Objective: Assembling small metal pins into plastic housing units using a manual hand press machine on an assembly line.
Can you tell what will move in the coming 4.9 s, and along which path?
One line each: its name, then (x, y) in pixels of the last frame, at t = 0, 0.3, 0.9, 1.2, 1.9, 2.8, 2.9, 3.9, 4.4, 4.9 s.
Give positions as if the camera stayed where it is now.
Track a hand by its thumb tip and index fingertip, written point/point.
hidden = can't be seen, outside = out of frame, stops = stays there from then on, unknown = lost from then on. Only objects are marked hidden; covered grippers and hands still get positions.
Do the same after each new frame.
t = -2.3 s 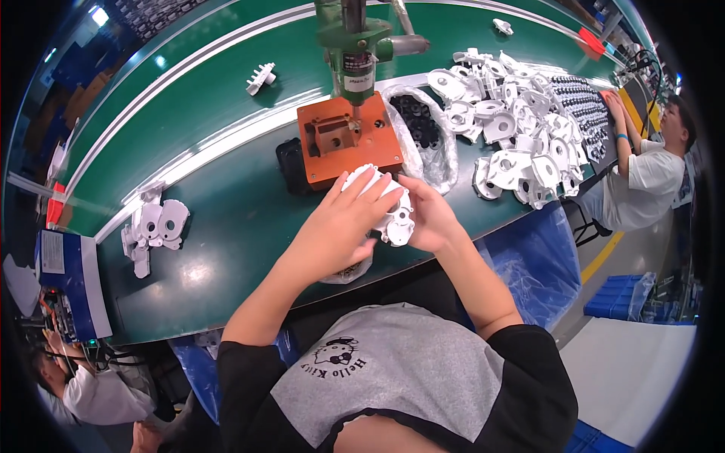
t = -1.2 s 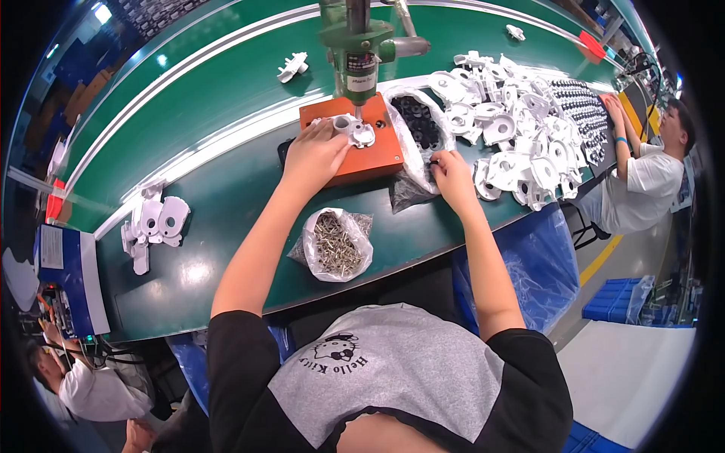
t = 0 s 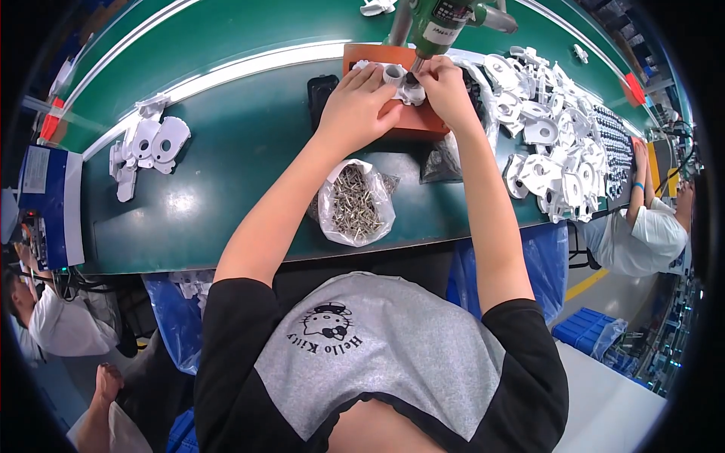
right hand: (415, 73)/(414, 71) (409, 74)/(419, 63) (384, 205)/(384, 198) (371, 228)/(364, 219) (371, 224)/(369, 219) (427, 79)/(427, 77) (425, 76)/(426, 74) (449, 47)/(444, 42) unknown

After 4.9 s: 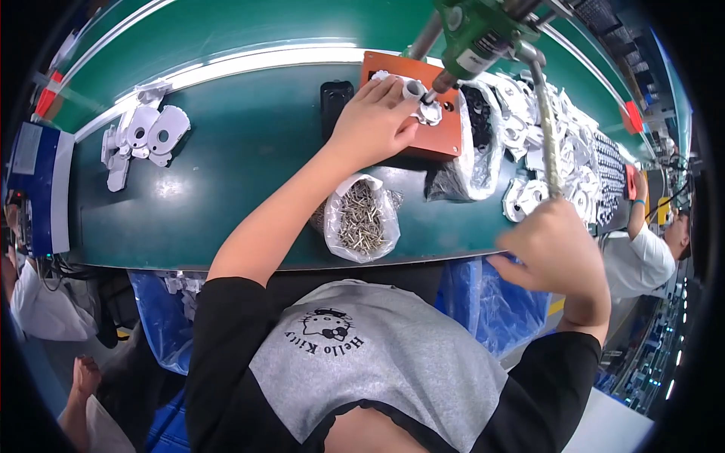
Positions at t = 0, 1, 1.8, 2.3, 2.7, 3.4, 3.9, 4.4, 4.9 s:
white plastic housing assembly: (413, 95) (374, 33) (358, 3) (358, 3) (358, 3) (358, 3) (358, 3) (358, 3) hidden
white plastic housing base: (168, 131) (168, 131) (185, 119) (277, 171) (359, 199) (400, 250) (402, 235) (471, 211) (466, 107)
white plastic housing cover: (517, 200) (517, 200) (517, 194) (515, 196) (532, 182) (403, 222) (397, 215) (404, 197) (427, 100)
metal hand press lever: (547, 130) (558, 38) stops
small black plastic wheel: (428, 100) (374, 19) hidden hidden hidden hidden hidden hidden hidden
left hand: (410, 122)/(412, 99) (378, 50)/(354, 32) (189, 127)/(167, 114) (230, 125)/(258, 120) (284, 143)/(321, 133) (385, 173)/(403, 184) (379, 174)/(393, 178) (401, 187)/(387, 144) (405, 102)/(414, 94)
right hand: (506, 259)/(520, 249) (577, 55)/(560, 30) (513, 191)/(540, 169) (514, 191)/(532, 176) (515, 194)/(549, 169) (404, 262)/(411, 224) (394, 260)/(400, 224) (408, 221)/(452, 167) (468, 142)/(472, 136)

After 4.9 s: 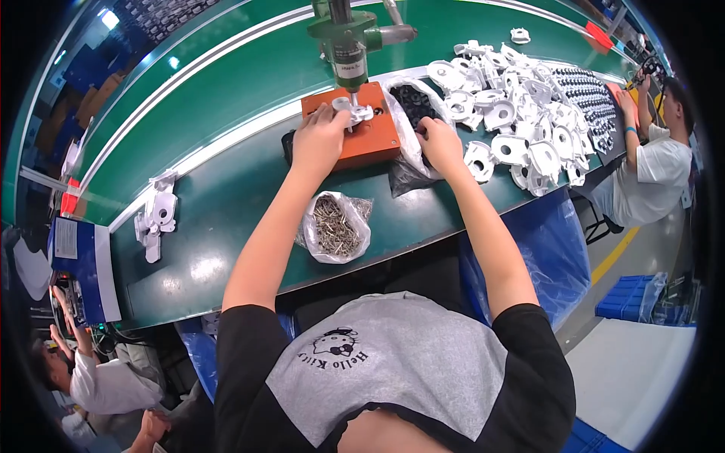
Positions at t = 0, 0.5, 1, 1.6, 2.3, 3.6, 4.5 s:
white plastic housing cover: (355, 117) (357, 120) (359, 122) (361, 122) (355, 124) (365, 122) (368, 123)
small black plastic wheel: hidden hidden (390, 100) (368, 108) hidden (361, 112) (361, 113)
left hand: (338, 127)/(341, 118) (349, 130)/(343, 125) (352, 135)/(345, 125) stops
right hand: (418, 134)/(420, 128) (421, 134)/(423, 130) (398, 103)/(390, 95) (370, 106)/(369, 104) (362, 118)/(360, 109) (357, 215)/(357, 210) (367, 103)/(368, 101)

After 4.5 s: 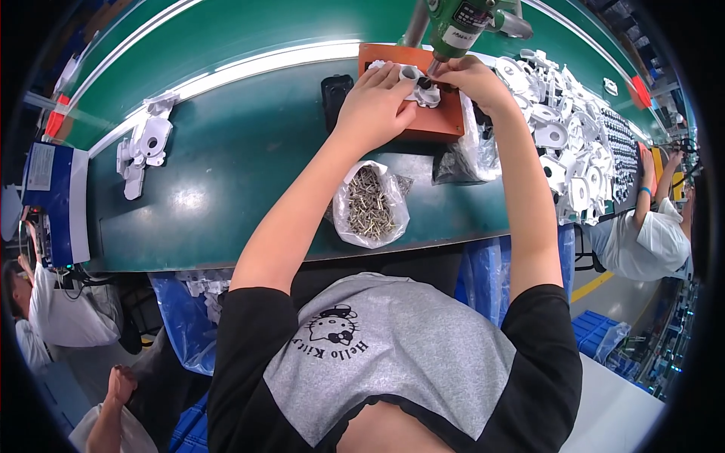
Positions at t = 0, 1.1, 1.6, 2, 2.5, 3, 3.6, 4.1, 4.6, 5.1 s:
white plastic housing base: (410, 80) (407, 81) (412, 82) (403, 80) (415, 83) (349, 54) (247, 31) stops
white plastic housing cover: (424, 95) (421, 95) (426, 96) (417, 93) (426, 96) (353, 63) (248, 30) stops
white plastic housing base: (154, 139) (154, 139) (154, 139) (154, 139) (154, 139) (154, 139) (152, 130) (209, 131) (436, 188) (462, 205)
white plastic housing cover: (518, 172) (518, 172) (518, 172) (518, 172) (521, 170) (507, 189) (509, 194) (512, 195) (441, 185) (442, 207)
metal hand press lever: hidden outside (541, 96) outside outside stops
left hand: (410, 102)/(406, 84) (408, 103)/(403, 89) (407, 105)/(404, 86) (406, 101)/(395, 73) (414, 101)/(404, 67) (325, 48)/(327, 37) (168, 123)/(141, 126) (195, 123)/(198, 123) (424, 209)/(422, 183) (410, 237)/(437, 200)
right hand: (432, 74)/(431, 72) outside (503, 243)/(525, 225) unknown

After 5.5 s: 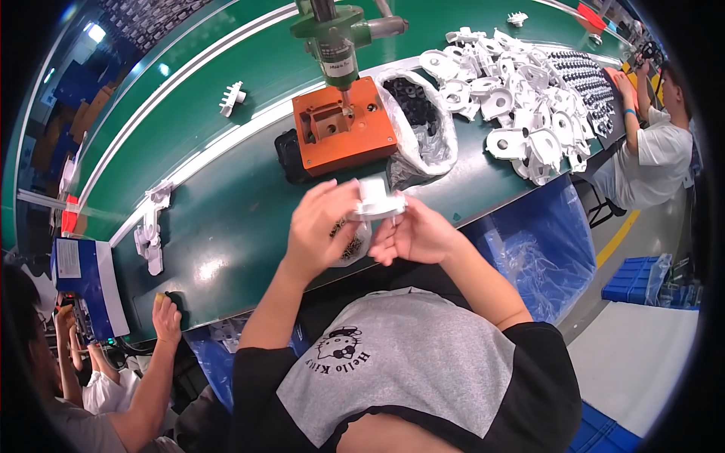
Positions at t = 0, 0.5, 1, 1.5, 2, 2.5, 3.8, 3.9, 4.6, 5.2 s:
white plastic housing base: (375, 198) (339, 112) (337, 109) (336, 110) (329, 112) (329, 112) (320, 119) stops
white plastic housing cover: (381, 210) (350, 118) (351, 114) (351, 117) (346, 121) (347, 122) (338, 128) stops
small black plastic wheel: hidden hidden hidden (384, 102) (349, 114) stops
left hand: (350, 218)/(352, 200) (331, 130)/(330, 122) (343, 127)/(334, 123) (342, 131)/(335, 124) (338, 134)/(331, 130) (344, 133)/(336, 130) (340, 129)/(335, 127) stops
right hand: (398, 189)/(374, 220) (429, 130)/(428, 120) (420, 129)/(424, 126) (382, 108)/(387, 103) (354, 109)/(359, 106) (357, 109)/(361, 104) (339, 221)/(332, 217) (339, 221)/(333, 217) (337, 226)/(333, 221) (359, 124)/(359, 123)

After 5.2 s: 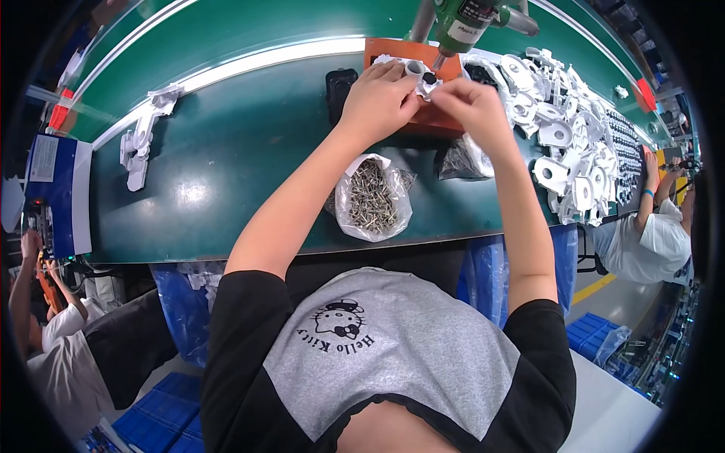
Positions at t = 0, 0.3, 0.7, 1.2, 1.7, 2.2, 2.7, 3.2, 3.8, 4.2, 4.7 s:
white plastic housing base: (413, 74) (414, 73) (415, 74) (415, 74) (416, 76) (416, 74) (419, 76) (409, 77) (401, 62) (314, 26) (314, 26)
white plastic housing cover: (425, 89) (429, 91) (430, 92) (430, 94) (432, 96) (432, 92) (435, 95) (422, 91) (396, 73) (316, 30) (316, 30)
white plastic housing cover: (551, 174) (551, 174) (551, 174) (551, 174) (551, 174) (551, 174) (551, 174) (551, 174) (547, 174) (548, 171) (545, 159)
metal hand press lever: hidden hidden hidden hidden hidden outside (594, 64) (545, 10) outside stops
small metal pin: (432, 92) (437, 74) (434, 75) (435, 75) (432, 79) hidden hidden hidden hidden hidden hidden
left hand: (412, 90)/(407, 83) (412, 91)/(412, 80) (412, 93)/(412, 82) (411, 91)/(410, 84) (413, 96)/(413, 84) (413, 93)/(412, 82) (415, 99)/(416, 86) (406, 95)/(402, 75) (397, 54)/(388, 47) (286, 44)/(266, 33) (178, 84)/(165, 86)
right hand: (437, 96)/(434, 93) (440, 73)/(441, 73) (441, 72)/(441, 76) (438, 72)/(441, 74) (435, 78)/(435, 70) (505, 29)/(490, 23) (622, 178)/(608, 181) outside (543, 188)/(539, 191) (536, 196)/(536, 188) (538, 182)/(546, 161)

